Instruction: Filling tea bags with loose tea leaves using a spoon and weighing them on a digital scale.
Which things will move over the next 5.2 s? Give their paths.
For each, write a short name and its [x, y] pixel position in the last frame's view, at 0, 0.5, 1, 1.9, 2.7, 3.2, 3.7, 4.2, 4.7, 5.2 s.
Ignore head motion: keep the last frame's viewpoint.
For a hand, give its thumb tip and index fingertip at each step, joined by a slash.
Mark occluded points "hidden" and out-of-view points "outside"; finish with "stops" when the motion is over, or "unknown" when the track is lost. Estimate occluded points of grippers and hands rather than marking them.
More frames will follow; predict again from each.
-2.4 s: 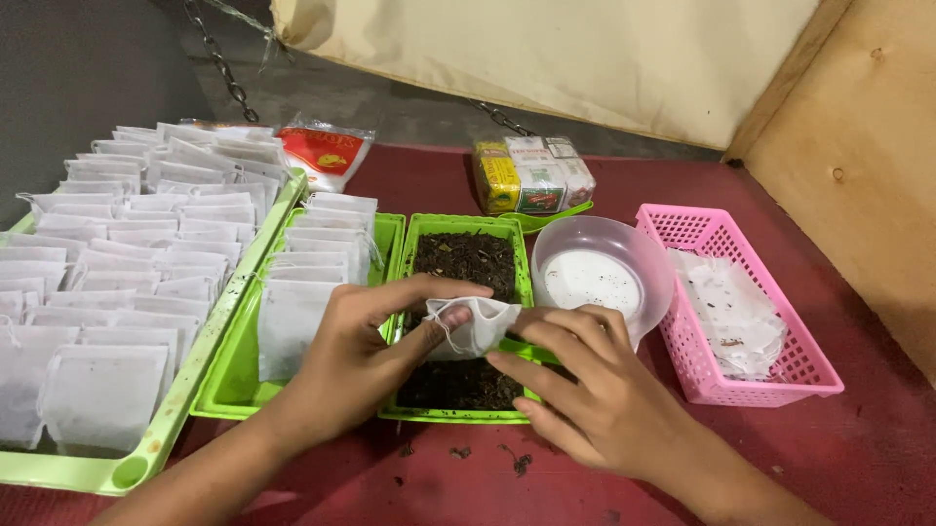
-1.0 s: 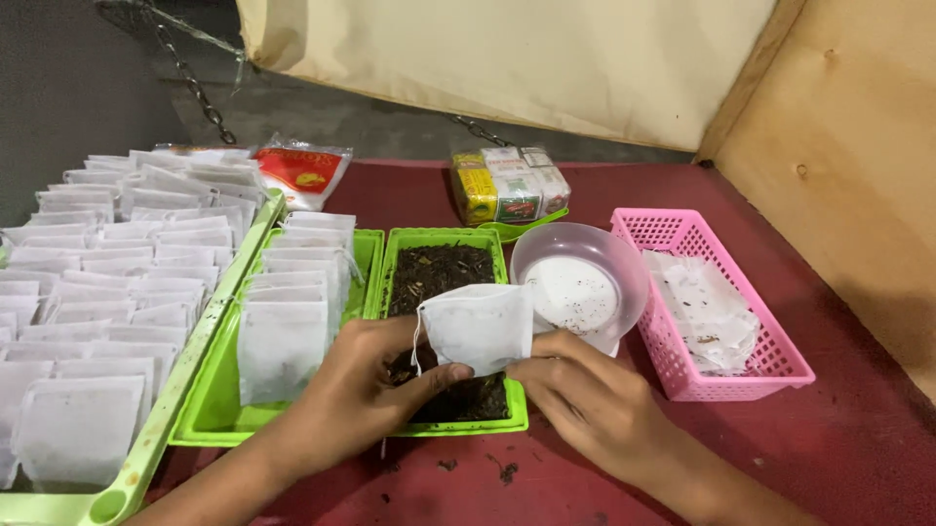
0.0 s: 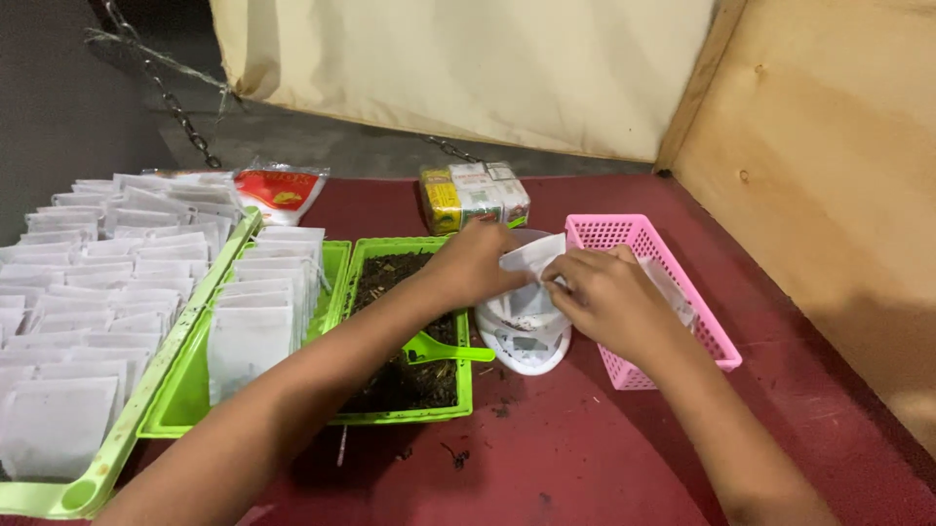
white drawstring tea bag: [532, 275] [519, 283] [519, 283] [519, 283] [519, 283] [519, 283] [519, 283] [520, 264] [425, 275] [246, 309]
left hand: [529, 278]/[518, 271] [501, 305]/[508, 240] [501, 304]/[490, 266] [500, 301]/[492, 262] [494, 308]/[494, 287] [495, 306]/[498, 297] [497, 309]/[496, 291] [497, 285]/[484, 234] [400, 309]/[413, 284] [223, 302]/[218, 287]
right hand: [549, 291]/[552, 284] [553, 290]/[554, 283] [563, 282]/[564, 259] [559, 282]/[551, 266] [553, 276]/[545, 287] [549, 280]/[546, 287] [547, 282]/[539, 283] [555, 277]/[547, 266] [465, 309]/[445, 294] [282, 315]/[264, 307]

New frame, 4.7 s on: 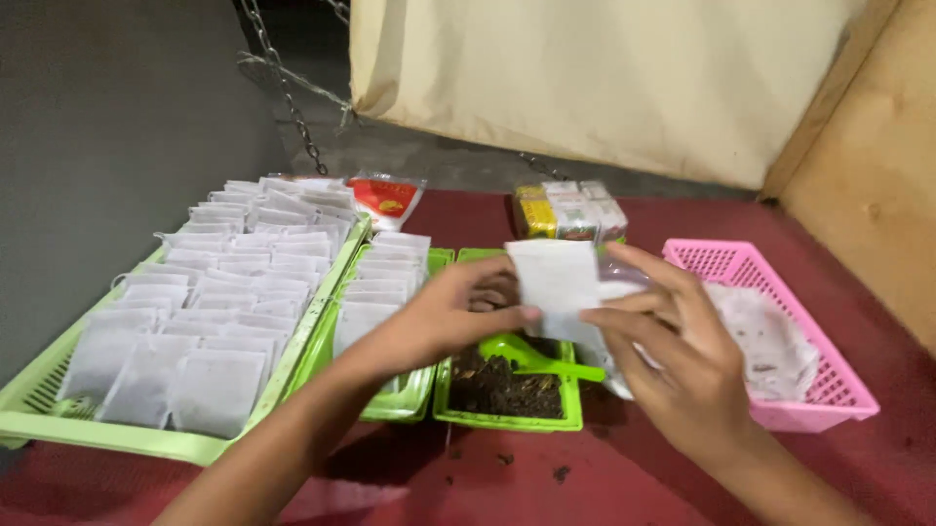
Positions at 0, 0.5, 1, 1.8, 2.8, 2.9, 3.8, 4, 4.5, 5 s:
white drawstring tea bag: [557, 289] [384, 305] [357, 347] [363, 354] stops
white drawstring tea bag: hidden hidden hidden hidden hidden hidden hidden [758, 344] [710, 232] [512, 290]
left hand: [538, 319]/[545, 297] [373, 297]/[369, 284] [339, 327]/[336, 322] [333, 319]/[335, 310] [723, 336]/[731, 316] [744, 332]/[740, 329] [788, 331]/[776, 312] [786, 322]/[779, 309] [706, 214]/[701, 219] [513, 279]/[489, 275]
right hand: [602, 325]/[588, 310] [418, 314]/[402, 305] [380, 350]/[377, 343] [464, 312]/[449, 310] [768, 290]/[764, 268] [777, 292]/[767, 273] [818, 278]/[809, 262] [829, 279]/[817, 261] [861, 262]/[861, 241] [544, 342]/[551, 317]

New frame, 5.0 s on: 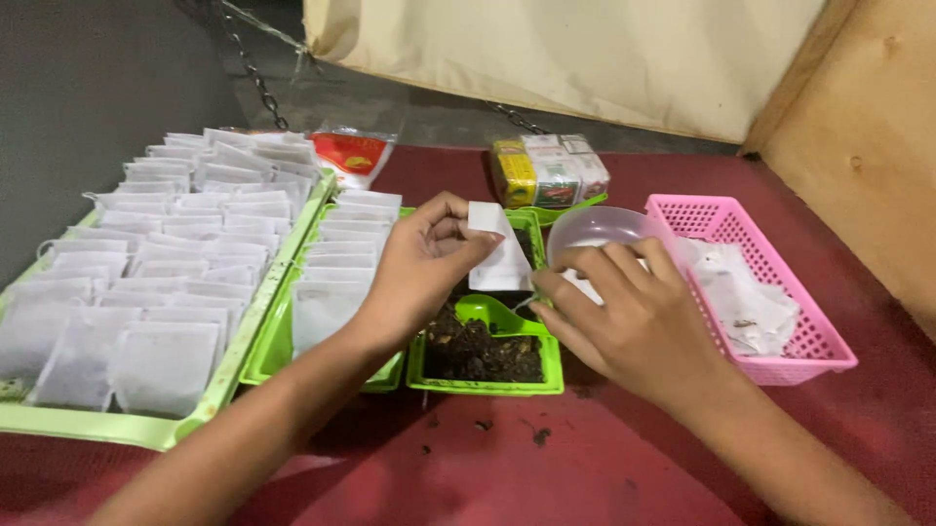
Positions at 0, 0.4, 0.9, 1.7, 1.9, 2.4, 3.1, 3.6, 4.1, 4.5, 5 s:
white drawstring tea bag: [497, 248] [518, 278] [517, 287] [509, 313] [508, 305] [510, 301] [479, 285] [465, 269] stops
green plastic spoon: [500, 317] [500, 317] [500, 317] [500, 317] [500, 317] [500, 317] [500, 317] [514, 292] [535, 273] [543, 320] [537, 328]
left hand: [498, 237]/[472, 232] [497, 258]/[496, 257] [539, 328]/[514, 317] [497, 296]/[505, 305] [531, 359]/[523, 258] [510, 346]/[524, 245] [483, 314]/[503, 259] [483, 288]/[492, 241] [484, 287]/[492, 238] [482, 284]/[490, 240] [486, 289]/[494, 247]
right hand: [533, 303]/[540, 276] [535, 293]/[546, 294] [541, 316]/[550, 316] [531, 313]/[524, 315] [533, 315]/[524, 311] [531, 316]/[526, 306] [538, 300]/[573, 297] [546, 298]/[544, 280] [572, 291]/[546, 267] [584, 292]/[574, 288] [570, 312]/[557, 312]

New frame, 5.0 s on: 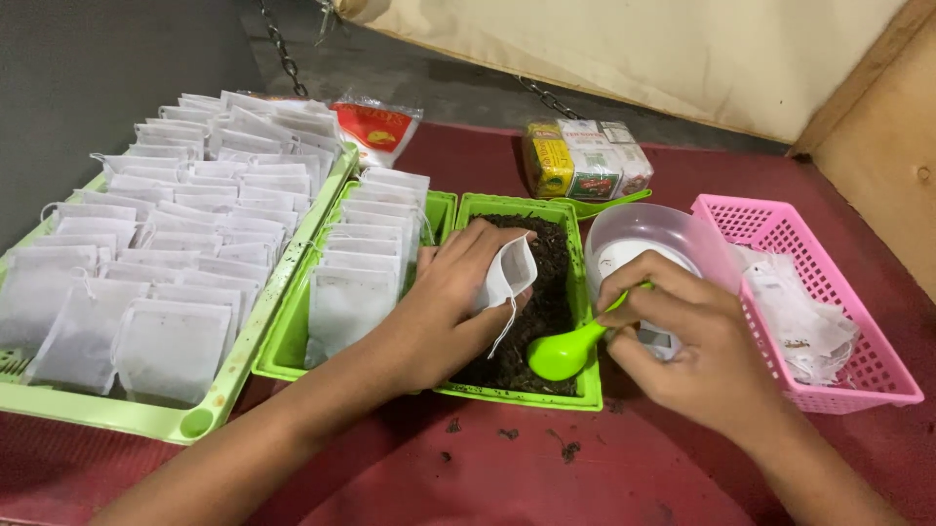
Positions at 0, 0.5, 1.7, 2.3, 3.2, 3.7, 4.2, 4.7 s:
white drawstring tea bag: [506, 273] [502, 273] [503, 273] [508, 275] [502, 291] [512, 310] [522, 324] [508, 283]
green plastic spoon: [579, 342] [556, 332] [563, 308] [580, 294] [577, 295] [574, 306] [556, 317] [586, 257]
left hand: [525, 295]/[534, 247] [521, 291]/[526, 239] [512, 306]/[528, 227] [506, 313]/[528, 224] [513, 331]/[511, 260] [522, 349]/[530, 281] [527, 360]/[546, 310] [526, 290]/[536, 293]
right hand: [617, 326]/[604, 327] [591, 352]/[604, 370] [591, 311]/[594, 305] [632, 291]/[639, 290] [627, 286]/[630, 286] [623, 296]/[625, 300] [560, 331]/[571, 313] [633, 294]/[671, 313]

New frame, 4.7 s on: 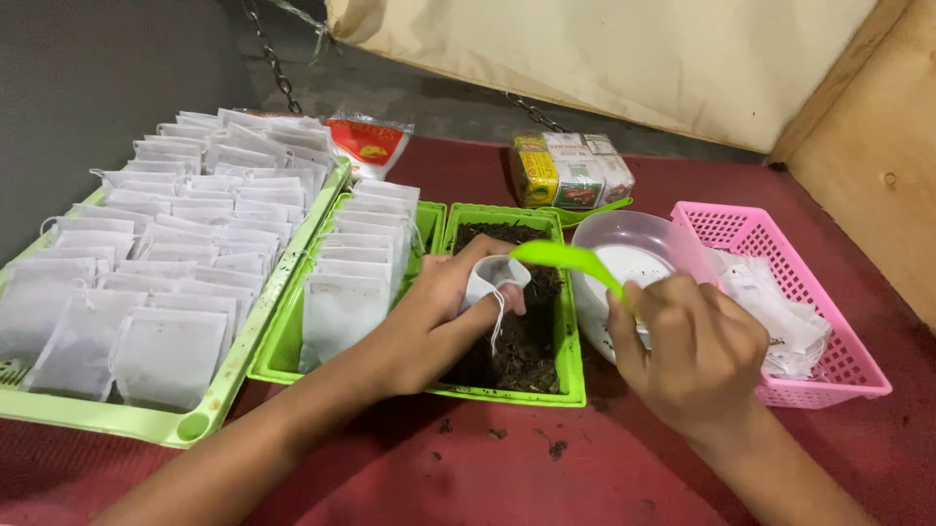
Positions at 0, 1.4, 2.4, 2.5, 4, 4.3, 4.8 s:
white drawstring tea bag: [494, 283] [493, 312] [527, 299] [527, 299] [527, 316] [532, 315] [535, 350]
green plastic spoon: [567, 259] [574, 317] stops
left hand: [511, 289]/[521, 293] [498, 285]/[541, 264] [537, 327]/[551, 296] [535, 324]/[548, 301] [534, 321]/[545, 315] [540, 324]/[541, 299] [504, 327]/[520, 343]
right hand: [612, 292]/[647, 308] [543, 332]/[543, 278] [550, 341]/[560, 310] [547, 333]/[561, 313] [566, 325]/[560, 312] [569, 317]/[567, 324] [560, 331]/[555, 327]

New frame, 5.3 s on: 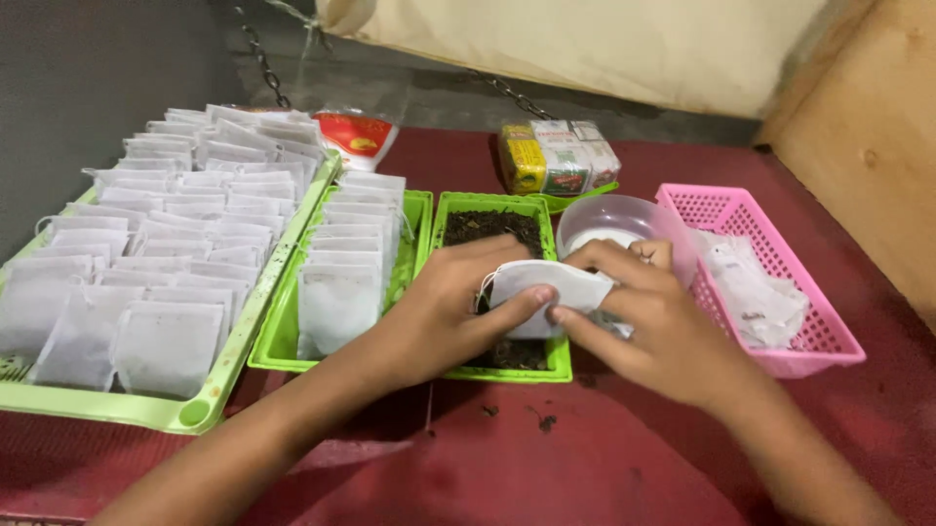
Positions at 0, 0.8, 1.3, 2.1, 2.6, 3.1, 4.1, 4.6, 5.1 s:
white drawstring tea bag: [544, 297] [629, 250] [615, 240] stops
left hand: [550, 293]/[529, 298] [622, 236]/[633, 218] [597, 254]/[592, 216] [584, 265]/[581, 236] stops
right hand: [554, 315]/[556, 312] [671, 259]/[675, 244] [694, 246]/[692, 233] [687, 247]/[690, 228] [731, 250]/[721, 232] [706, 248]/[694, 234] [699, 252]/[691, 239] [691, 254]/[680, 242] [680, 259]/[675, 244]

